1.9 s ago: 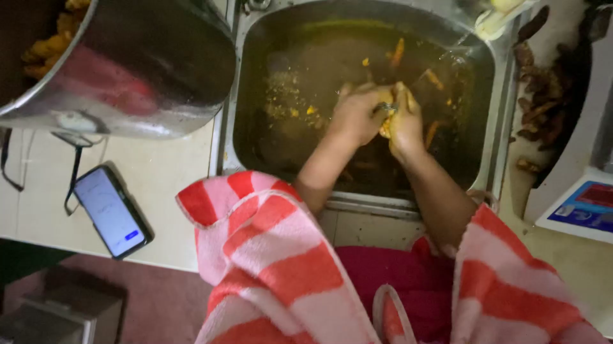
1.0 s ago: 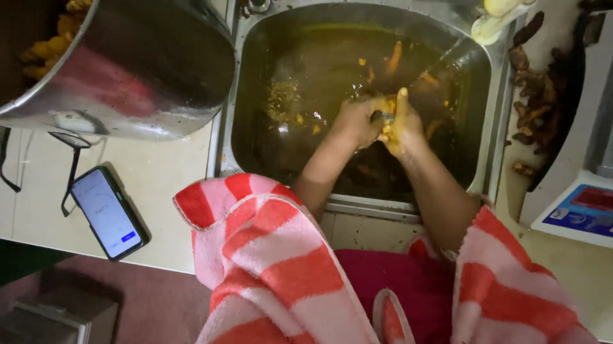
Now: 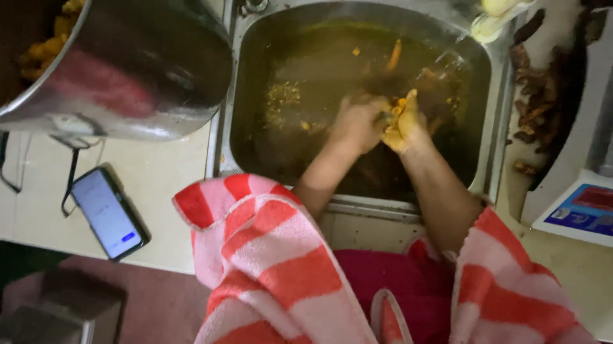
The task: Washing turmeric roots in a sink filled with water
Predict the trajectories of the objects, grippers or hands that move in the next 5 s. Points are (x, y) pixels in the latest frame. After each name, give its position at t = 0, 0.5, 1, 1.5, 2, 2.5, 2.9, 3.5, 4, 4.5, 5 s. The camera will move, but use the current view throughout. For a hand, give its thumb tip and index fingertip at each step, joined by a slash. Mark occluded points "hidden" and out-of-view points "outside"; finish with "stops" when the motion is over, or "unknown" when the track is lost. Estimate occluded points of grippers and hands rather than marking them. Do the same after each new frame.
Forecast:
steel wool scrubber: (386, 118) (376, 105) (365, 92) (376, 91) (387, 90) (382, 100) (379, 107) (353, 102) (349, 121) (359, 125) (355, 125)
knobby orange turmeric root: (397, 111) (395, 104) (389, 108) (389, 108) (389, 119) (386, 112) (384, 123) (376, 110) (366, 107) (370, 104) (374, 107)
left hand: (387, 121)/(389, 107) (355, 120)/(359, 116) (365, 98)/(367, 87) (334, 108)/(333, 96) (389, 96)/(380, 80) (344, 116)/(343, 94) (376, 109)/(379, 95) (352, 102)/(350, 87) (360, 109)/(354, 104) (370, 117)/(361, 113) (368, 110)/(363, 105)
right hand: (410, 87)/(395, 98) (414, 82)/(383, 83) (403, 81)/(391, 96) (405, 82)/(389, 99) (388, 96)/(380, 106) (393, 87)/(380, 104) (391, 87)/(385, 99) (385, 88)/(370, 99) (354, 125)/(359, 88) (373, 110)/(364, 92) (385, 102)/(366, 85)

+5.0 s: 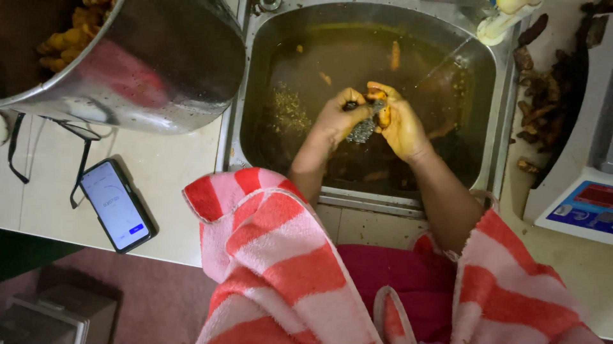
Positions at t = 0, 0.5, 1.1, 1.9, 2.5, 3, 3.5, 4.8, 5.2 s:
steel wool scrubber: (360, 124) (361, 123) (358, 116) (364, 116) (366, 115) (368, 114) (367, 114) (362, 124) (369, 120)
knobby orange turmeric root: (380, 106) (374, 102) (373, 112) (372, 120) (377, 110) (372, 118) (371, 118) (375, 121) (377, 102)
left hand: (374, 110)/(369, 105) (375, 117)/(366, 110) (370, 113)/(370, 102) (368, 112)/(367, 110) (338, 120)/(339, 120) (370, 114)/(365, 114) (369, 108)/(369, 106) (368, 108)/(370, 103) (374, 99)/(361, 92)
right hand: (391, 101)/(372, 85) (371, 110)/(366, 83) (367, 128)/(360, 99) (369, 137)/(356, 114) (379, 130)/(368, 95) (365, 136)/(359, 101) (367, 133)/(359, 98) (374, 111)/(365, 100) (383, 100)/(371, 95)

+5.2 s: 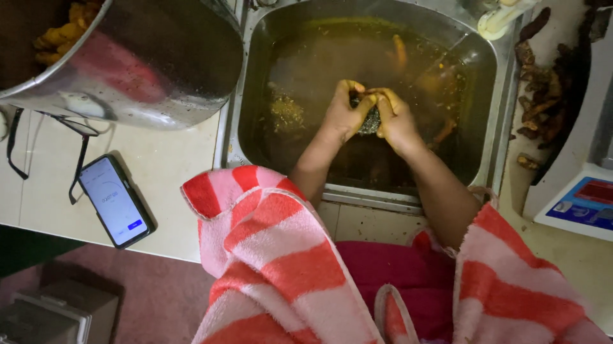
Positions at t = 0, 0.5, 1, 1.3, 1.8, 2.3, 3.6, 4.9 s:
steel wool scrubber: (368, 117) (367, 120) (353, 107) (349, 120) (347, 112) (348, 112) (348, 112) (363, 113)
knobby orange turmeric root: (375, 98) (376, 100) (383, 97) (385, 101) (378, 102) (377, 106) (377, 106) (374, 116)
left hand: (373, 96)/(360, 89) (374, 107)/(367, 93) (357, 114)/(352, 96) (347, 126)/(355, 115) (346, 119)/(350, 102) (347, 120)/(350, 107) (347, 119)/(351, 103) (367, 118)/(368, 105)
right hand: (381, 97)/(370, 91) (381, 106)/(371, 94) (372, 114)/(374, 79) (392, 101)/(374, 79) (383, 102)/(370, 83) (383, 105)/(362, 89) (386, 105)/(364, 89) (355, 128)/(360, 110)

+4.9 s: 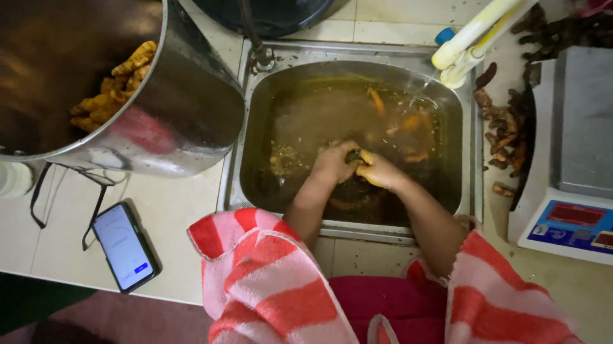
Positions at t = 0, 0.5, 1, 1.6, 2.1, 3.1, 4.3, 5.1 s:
steel wool scrubber: (353, 156) (354, 160) (336, 144) (358, 154) (349, 166) (356, 151) hidden (368, 157)
knobby orange turmeric root: (364, 158) (362, 161) (362, 156) (370, 158) (366, 152) (369, 153) (381, 166) (382, 162)
left hand: (358, 160)/(357, 148) (359, 173)/(353, 163) (343, 148)/(338, 144) (361, 158)/(361, 153) (354, 142)/(344, 139) (359, 152)/(362, 147) (367, 166)/(375, 160) (371, 159)/(375, 155)
right hand: (347, 169)/(351, 153) (354, 174)/(349, 151) (363, 166)/(357, 147) (368, 168)/(360, 153) (362, 162)/(357, 145) (372, 131)/(365, 149) (382, 130)/(370, 150) (393, 137)/(382, 154)

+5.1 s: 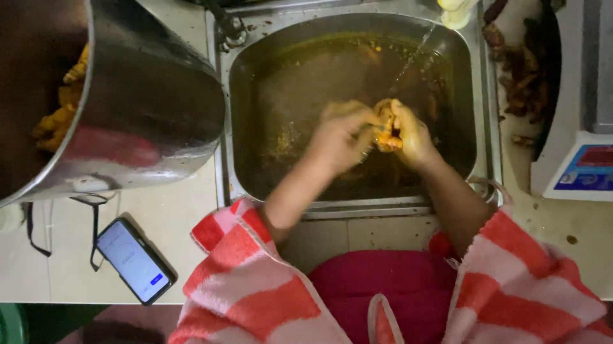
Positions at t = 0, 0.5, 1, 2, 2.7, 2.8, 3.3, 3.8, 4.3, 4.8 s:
steel wool scrubber: (372, 130) (369, 126) hidden hidden hidden (324, 113) (345, 106) (367, 107) (338, 88) hidden
knobby orange turmeric root: (387, 132) (392, 116) (391, 109) hidden (361, 111) (359, 109) (360, 124) (362, 122) stops
left hand: (375, 132)/(379, 127) (374, 109)/(374, 105) (317, 117)/(318, 105) (399, 93)/(386, 92) (317, 132)/(316, 110) (331, 124)/(324, 107) (361, 110)/(358, 99) (380, 106)/(367, 98) (349, 86)/(337, 82) (385, 102)/(375, 97)
right hand: (396, 102)/(386, 123) (419, 101)/(399, 90) (407, 84)/(384, 94) (377, 112)/(381, 129) (367, 103)/(366, 104) (366, 104)/(365, 103) (344, 139)/(349, 132) (347, 137)/(355, 130) (352, 135)/(360, 133) (354, 137)/(357, 133)

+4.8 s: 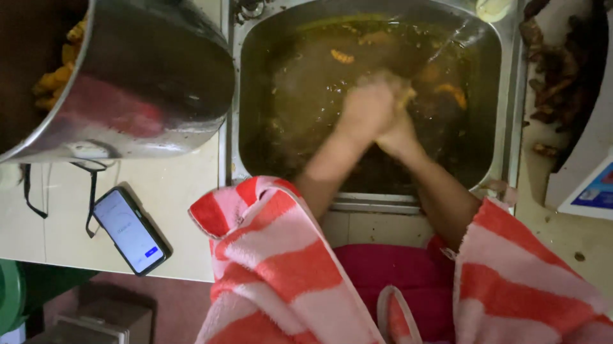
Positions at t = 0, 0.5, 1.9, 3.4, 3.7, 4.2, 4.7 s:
steel wool scrubber: hidden hidden hidden (362, 84) (348, 94) (364, 95) (334, 92)
knobby orange turmeric root: (377, 112) (378, 109) (362, 123) (364, 122) (373, 105) (382, 109) (366, 112)
left hand: (401, 96)/(391, 90) (344, 85)/(326, 68) (362, 75)/(353, 78) (375, 85)/(359, 91) (354, 100)/(345, 95) (380, 106)/(366, 82) (341, 94)/(333, 89)
right hand: (364, 129)/(367, 125) (362, 123)/(369, 117) (352, 137)/(358, 132) (359, 132)/(360, 132) (358, 111)/(359, 123) (364, 111)/(366, 114) (354, 117)/(358, 124)

